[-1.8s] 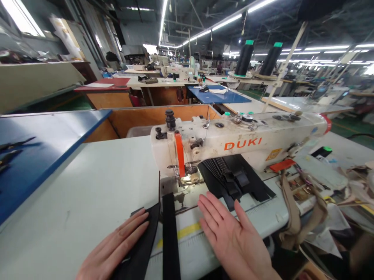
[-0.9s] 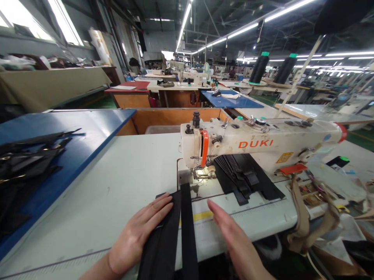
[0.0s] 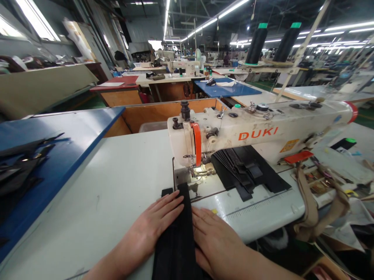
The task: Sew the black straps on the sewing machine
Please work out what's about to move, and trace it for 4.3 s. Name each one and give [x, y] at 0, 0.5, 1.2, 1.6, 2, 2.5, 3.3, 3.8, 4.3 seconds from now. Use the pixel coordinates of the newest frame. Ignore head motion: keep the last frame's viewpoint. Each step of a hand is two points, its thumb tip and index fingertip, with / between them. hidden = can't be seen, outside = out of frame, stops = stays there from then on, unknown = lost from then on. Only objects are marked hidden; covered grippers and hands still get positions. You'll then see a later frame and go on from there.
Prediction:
black zippered fabric panel: [172, 243] [173, 239] [176, 247] [176, 249] [181, 231] [184, 222] [190, 221] [186, 212] [186, 211]
black strap: [188, 231] [188, 229] [191, 235] [192, 237] [195, 224] [197, 217] [203, 219] [198, 211] [198, 210]
left hand: [174, 223]/[187, 209] [172, 223]/[187, 207] [170, 225]/[187, 209] [172, 228]/[188, 208] [177, 211]/[190, 198] [180, 204]/[190, 195] [185, 198]/[192, 193] [182, 194]/[191, 189] [181, 193]/[191, 187]
right hand: [194, 251]/[176, 223] [195, 251]/[177, 223] [197, 236]/[188, 210] [192, 216]/[184, 214] [194, 204]/[189, 204] [195, 199]/[191, 198] [200, 195]/[193, 194] [198, 191]/[193, 192] [198, 191]/[193, 191]

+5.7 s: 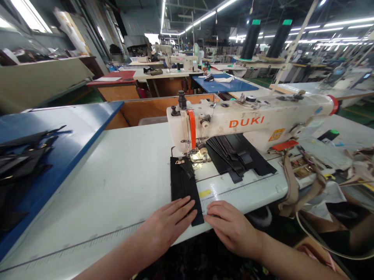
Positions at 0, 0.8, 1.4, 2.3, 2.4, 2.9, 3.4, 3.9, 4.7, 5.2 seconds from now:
left hand: [179, 223]/[199, 215] [165, 221]/[196, 215] [190, 219]/[196, 215] [187, 222]/[199, 216] [186, 222]/[198, 216] [191, 194]/[197, 191] [180, 174]/[181, 173] [192, 179]/[190, 166] [191, 211]/[196, 200] [194, 229]/[199, 218]
right hand: [217, 224]/[203, 221] [209, 229]/[200, 224] [208, 224]/[202, 222] [209, 224]/[202, 222] [209, 224]/[202, 218] [203, 225]/[197, 218] [202, 225]/[197, 218] [202, 225]/[196, 218] [203, 225]/[198, 218] [215, 219]/[206, 213]

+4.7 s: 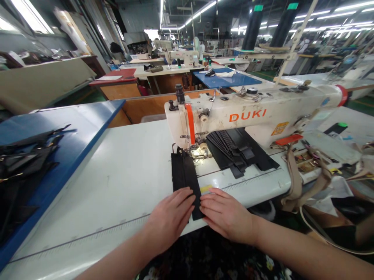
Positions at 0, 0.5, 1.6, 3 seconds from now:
black zippered fabric panel: [185, 184] [187, 185] [185, 184] [179, 158]
left hand: [192, 205]/[197, 195] [194, 223]/[200, 212] [189, 227]/[198, 217] [185, 158]/[186, 160]
right hand: [204, 219]/[199, 213] [215, 214]/[206, 208] [208, 214]/[200, 212] [197, 167]/[196, 170]

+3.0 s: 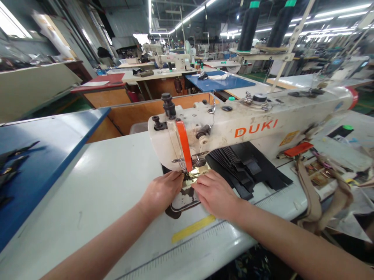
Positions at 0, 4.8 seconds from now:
left hand: [182, 181]/[183, 181] outside

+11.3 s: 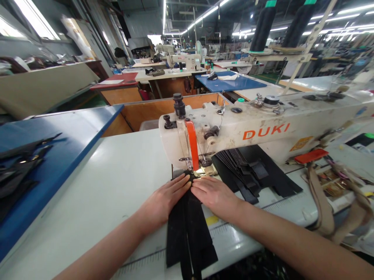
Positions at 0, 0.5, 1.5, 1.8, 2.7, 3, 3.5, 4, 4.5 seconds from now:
black zippered fabric panel: [189, 226] [190, 226] [189, 223] [187, 222] [182, 241] [182, 233] [181, 237] [183, 244] [183, 238]
left hand: [181, 201]/[195, 184] [175, 213]/[195, 190] [176, 271]/[207, 257] [169, 262]/[202, 242] [189, 209]/[192, 192] [188, 210]/[191, 192] [189, 209]/[193, 192] [186, 204]/[195, 192] [185, 183]/[184, 180]
right hand: [195, 192]/[192, 192] [197, 195]/[193, 194] [220, 277]/[211, 261] [208, 262]/[199, 250] [194, 264]/[189, 252] [193, 256]/[187, 233] [194, 254]/[186, 233] [195, 213]/[193, 211] [195, 208]/[193, 209]

